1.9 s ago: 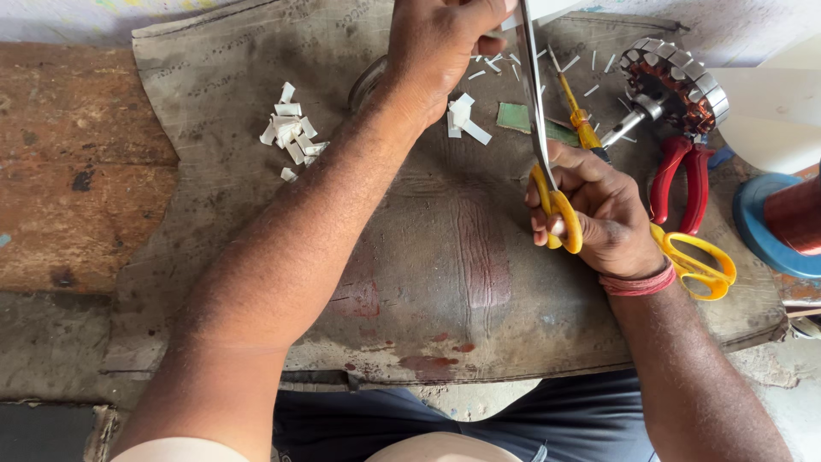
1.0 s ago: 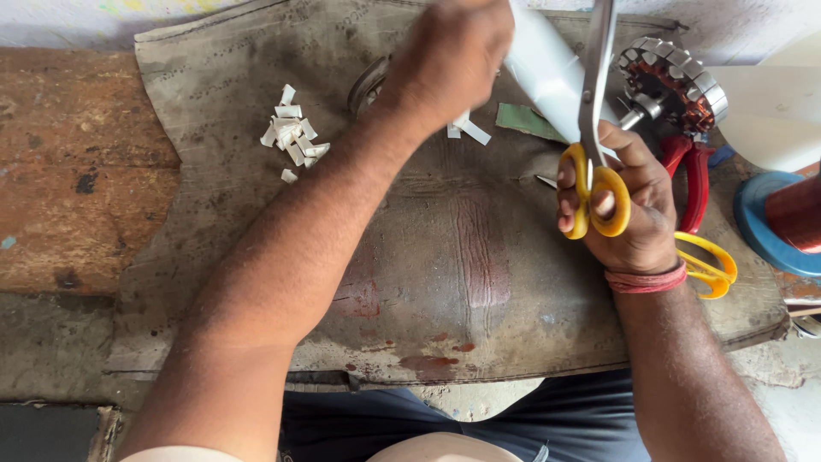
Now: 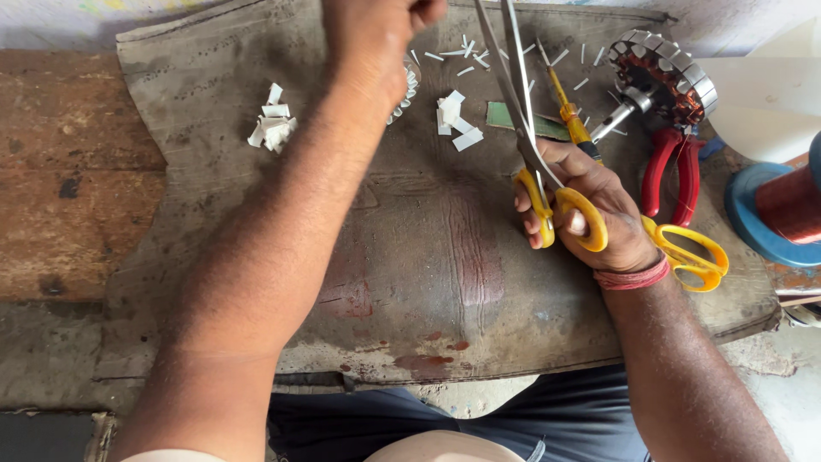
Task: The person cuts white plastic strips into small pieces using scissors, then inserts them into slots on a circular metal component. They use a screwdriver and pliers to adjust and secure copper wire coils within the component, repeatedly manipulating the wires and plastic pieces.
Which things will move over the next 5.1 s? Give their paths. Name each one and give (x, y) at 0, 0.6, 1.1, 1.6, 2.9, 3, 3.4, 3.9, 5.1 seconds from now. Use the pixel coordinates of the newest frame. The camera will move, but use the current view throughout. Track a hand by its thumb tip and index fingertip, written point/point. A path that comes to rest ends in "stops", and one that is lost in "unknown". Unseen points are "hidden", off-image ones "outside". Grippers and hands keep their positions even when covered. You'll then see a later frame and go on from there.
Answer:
large yellow-handled scissors: (532, 157) (530, 150) (529, 151) (528, 152) (561, 138) (554, 139) (554, 142) (525, 159) (525, 153)
long white plastic strip: (566, 47) (549, 7) (548, 9) (549, 10) (608, 49) (544, 37) (554, 88) hidden outside
left hand: outside (489, 5)/(483, 17) (491, 7)/(488, 16) (490, 6)/(486, 17) outside/(454, 8) (478, 24)/(469, 27) (474, 76)/(477, 67) outside (484, 9)/(482, 5)
right hand: (579, 221)/(527, 151) (546, 217)/(528, 145) (542, 214)/(527, 144) (541, 215)/(526, 145) (577, 206)/(563, 143) (575, 206)/(559, 141) (578, 208)/(557, 141) (571, 222)/(522, 158) (542, 214)/(524, 145)

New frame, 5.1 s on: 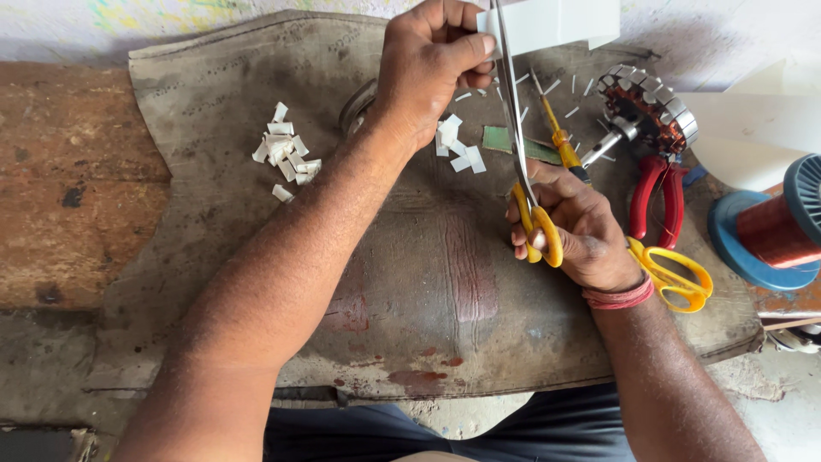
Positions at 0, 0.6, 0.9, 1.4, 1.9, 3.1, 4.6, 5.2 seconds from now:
large yellow-handled scissors: (522, 173) (529, 166) (529, 173) (530, 175) (527, 174) hidden (559, 138) (559, 138)
long white plastic strip: (558, 22) (564, 11) (559, 14) (550, 17) (532, 19) (520, 110) stops
small stack of white plastic cuttings: hidden hidden hidden hidden hidden (446, 6) (466, 28) (486, 43)
left hand: (486, 38)/(484, 34) (485, 37)/(484, 24) (485, 35)/(484, 25) (485, 38)/(484, 27) (485, 39)/(483, 27) (444, 14)/(439, 18) (469, 35)/(456, 40) (484, 57)/(472, 56)
right hand: (538, 232)/(521, 166) (536, 230)/(521, 165) (535, 234)/(520, 167) (537, 236)/(518, 171) (533, 236)/(518, 173) (520, 155)/(479, 126) (463, 168)/(471, 147) (484, 155)/(490, 141)

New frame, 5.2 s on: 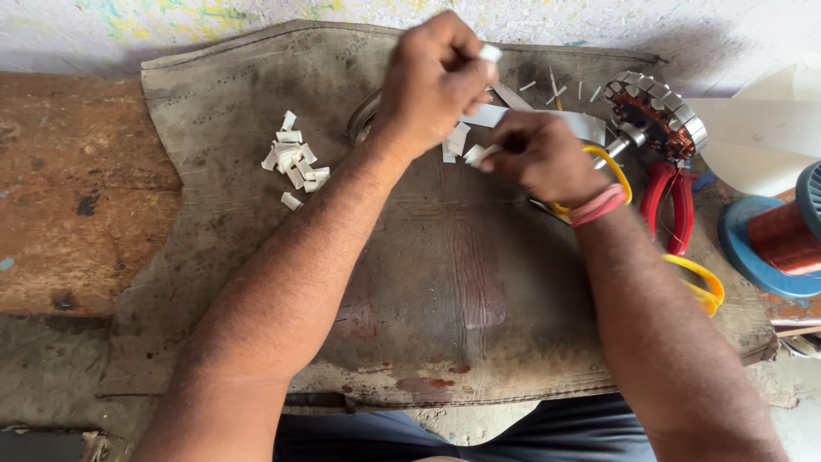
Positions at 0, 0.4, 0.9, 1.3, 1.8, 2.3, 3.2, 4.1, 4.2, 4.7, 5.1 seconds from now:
bunch of small flat white plastic pieces: (475, 155) (519, 118) (522, 94) (526, 97) (516, 96) (520, 103) (533, 91) (526, 103) (526, 104) (452, 134) (447, 136)
small stack of white plastic cuttings: (490, 54) (507, 122) (504, 89) hidden hidden hidden hidden hidden hidden (459, 16) (468, 26)
left hand: (488, 68)/(477, 67) (505, 105)/(509, 108) (490, 92)/(495, 86) (508, 103)/(510, 97) (505, 101)/(500, 96) (519, 92)/(515, 96) (523, 99)/(516, 96) (521, 103)/(514, 100) (511, 98)/(511, 100) (450, 23)/(442, 25) (460, 28)/(453, 28)
right hand: (489, 163)/(495, 150) (524, 122)/(529, 113) (555, 92)/(556, 90) (528, 102)/(538, 93) (513, 122)/(522, 83) (500, 124)/(525, 73) (504, 118)/(535, 64) (527, 109)/(533, 109) (523, 108)/(530, 109) (432, 145)/(464, 129) (439, 146)/(463, 141)

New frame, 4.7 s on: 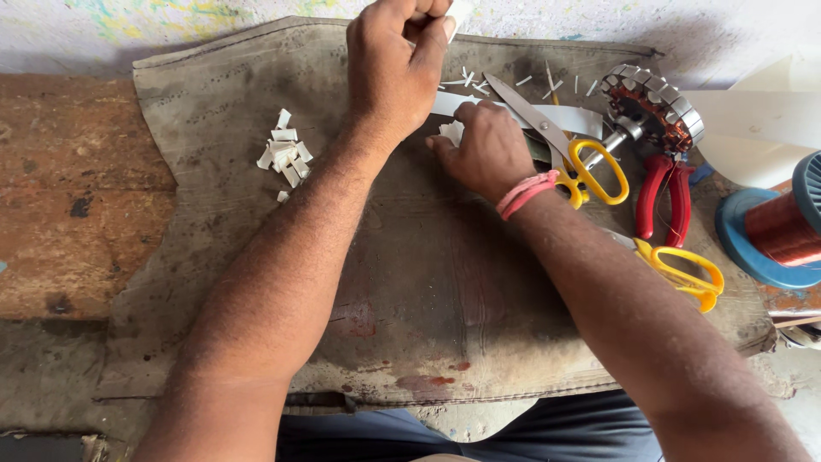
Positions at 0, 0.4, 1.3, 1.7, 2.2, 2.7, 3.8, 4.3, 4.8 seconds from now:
bunch of small flat white plastic pieces: (452, 132) (448, 134) (500, 88) (530, 62) (505, 68) (499, 54) (495, 69) (495, 60) (504, 54)
small stack of white plastic cuttings: (458, 13) (467, 23) (470, 28) (483, 62) (489, 63) hidden hidden hidden hidden
left hand: (448, 20)/(441, 22) (459, 25)/(452, 25) (460, 32)/(458, 30) (475, 67)/(475, 67) (488, 75)/(490, 70) (489, 70)/(487, 70) (494, 77)/(489, 52) (489, 66)/(489, 30) (492, 57)/(487, 47)
right hand: (431, 144)/(464, 127) (439, 145)/(463, 140) (458, 135)/(466, 118) (536, 71)/(541, 50) (517, 74)/(520, 56) (504, 75)/(517, 44) (484, 99)/(501, 37) (501, 86)/(508, 51) (511, 81)/(513, 64)

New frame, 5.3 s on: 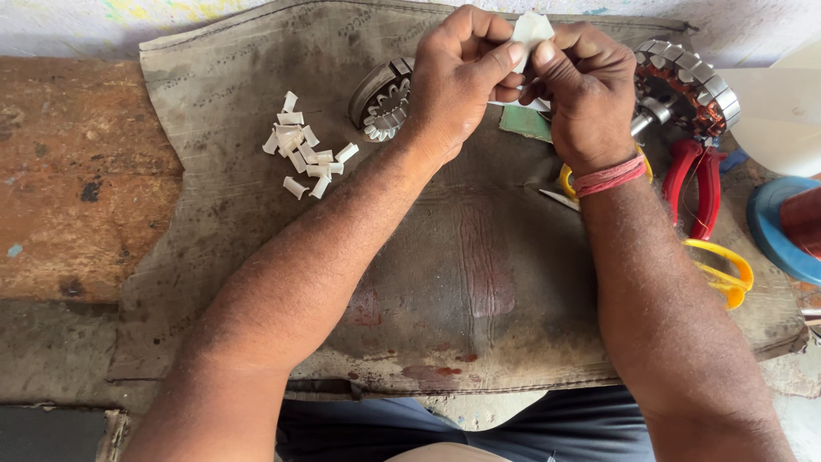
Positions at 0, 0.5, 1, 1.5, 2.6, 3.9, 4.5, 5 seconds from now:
bunch of small flat white plastic pieces: (531, 35) (520, 35) (504, 26) (510, 52) (521, 53) (527, 40) (529, 64) (528, 49)
left hand: (516, 44)/(511, 42) (512, 46)/(507, 31) (500, 42)/(500, 38) (506, 50)/(495, 53) (511, 45)/(504, 58) (519, 53)/(507, 53) (534, 72)/(512, 74) (522, 59)/(514, 60)
right hand: (542, 49)/(537, 56) (532, 50)/(531, 38) (513, 75)/(521, 15) (498, 92)/(524, 12) (497, 88)/(527, 25) (496, 90)/(525, 19) (541, 48)/(543, 20) (503, 87)/(525, 28)

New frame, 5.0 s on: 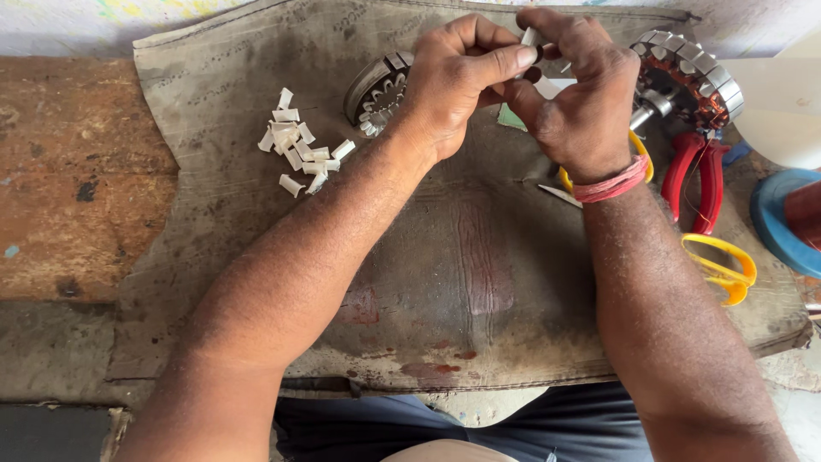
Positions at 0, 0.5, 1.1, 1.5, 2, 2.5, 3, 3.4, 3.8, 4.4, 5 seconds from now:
large yellow-handled scissors: (581, 136) (581, 136) (581, 136) (581, 136) (581, 136) (581, 136) (581, 136) (581, 136) (572, 127) (491, 72) (494, 66)
bunch of small flat white plastic pieces: (529, 41) (525, 44) (518, 63) (509, 63) (481, 89) (453, 109) (455, 120) (457, 132) stops
copper-wound stator with shaft: (685, 82) (685, 82) (685, 82) (685, 82) (685, 82) (685, 82) (685, 82) (685, 82) (685, 82) (685, 82) (730, 73)
left hand: (522, 51)/(515, 52) (515, 52)/(505, 54) (517, 77)/(509, 63) (506, 62)/(503, 52) (455, 7)/(445, 15) outside/(441, 4) (521, 24)/(524, 17) (627, 358)/(621, 343) (647, 430)/(628, 407) (647, 428)/(618, 407) (572, 164)/(550, 163)
right hand: (504, 81)/(525, 19) (508, 83)/(527, 26) (530, 65)/(537, 68) (525, 77)/(531, 63) (491, 94)/(498, 90) (464, 115)/(465, 109) (452, 105)/(453, 99) (581, 66)/(594, 61) (575, 133)/(587, 101) (540, 79)/(564, 29) (762, 30)/(763, 37)

